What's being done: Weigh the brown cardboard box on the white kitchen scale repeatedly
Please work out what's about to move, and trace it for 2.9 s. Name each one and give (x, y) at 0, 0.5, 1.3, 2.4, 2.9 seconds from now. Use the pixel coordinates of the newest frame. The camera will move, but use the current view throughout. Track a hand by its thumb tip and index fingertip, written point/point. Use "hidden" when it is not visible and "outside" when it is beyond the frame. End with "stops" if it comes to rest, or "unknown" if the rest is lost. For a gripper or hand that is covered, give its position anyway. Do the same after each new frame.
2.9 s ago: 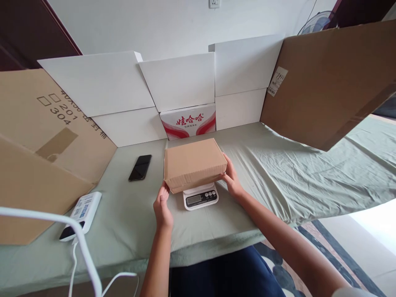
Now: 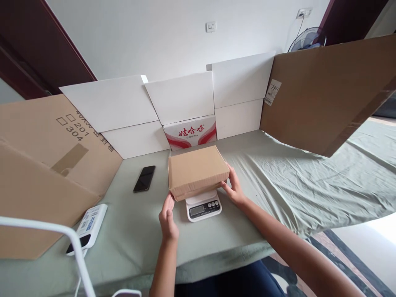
small brown cardboard box: (197, 172) (197, 174) (197, 149) (192, 155) (192, 155)
left hand: (168, 207)/(171, 192) (166, 208)/(171, 194) (166, 177)/(169, 166) (142, 176)/(147, 167) (167, 175)/(167, 172)
right hand: (222, 182)/(224, 164) (222, 184)/(223, 166) (219, 160)/(224, 144) (230, 150)/(236, 140) (218, 158)/(220, 150)

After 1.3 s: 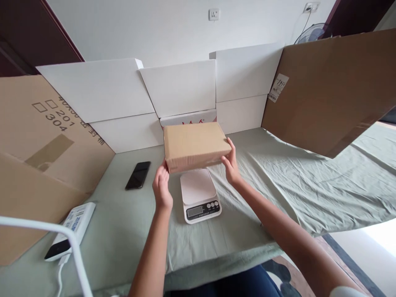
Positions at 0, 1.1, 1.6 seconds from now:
small brown cardboard box: (196, 146) (190, 152) (190, 152)
left hand: (161, 176)/(165, 163) (135, 173)/(140, 164) (162, 173)/(163, 170)
right hand: (221, 158)/(226, 141) (231, 148)/(237, 138) (219, 156)/(221, 147)

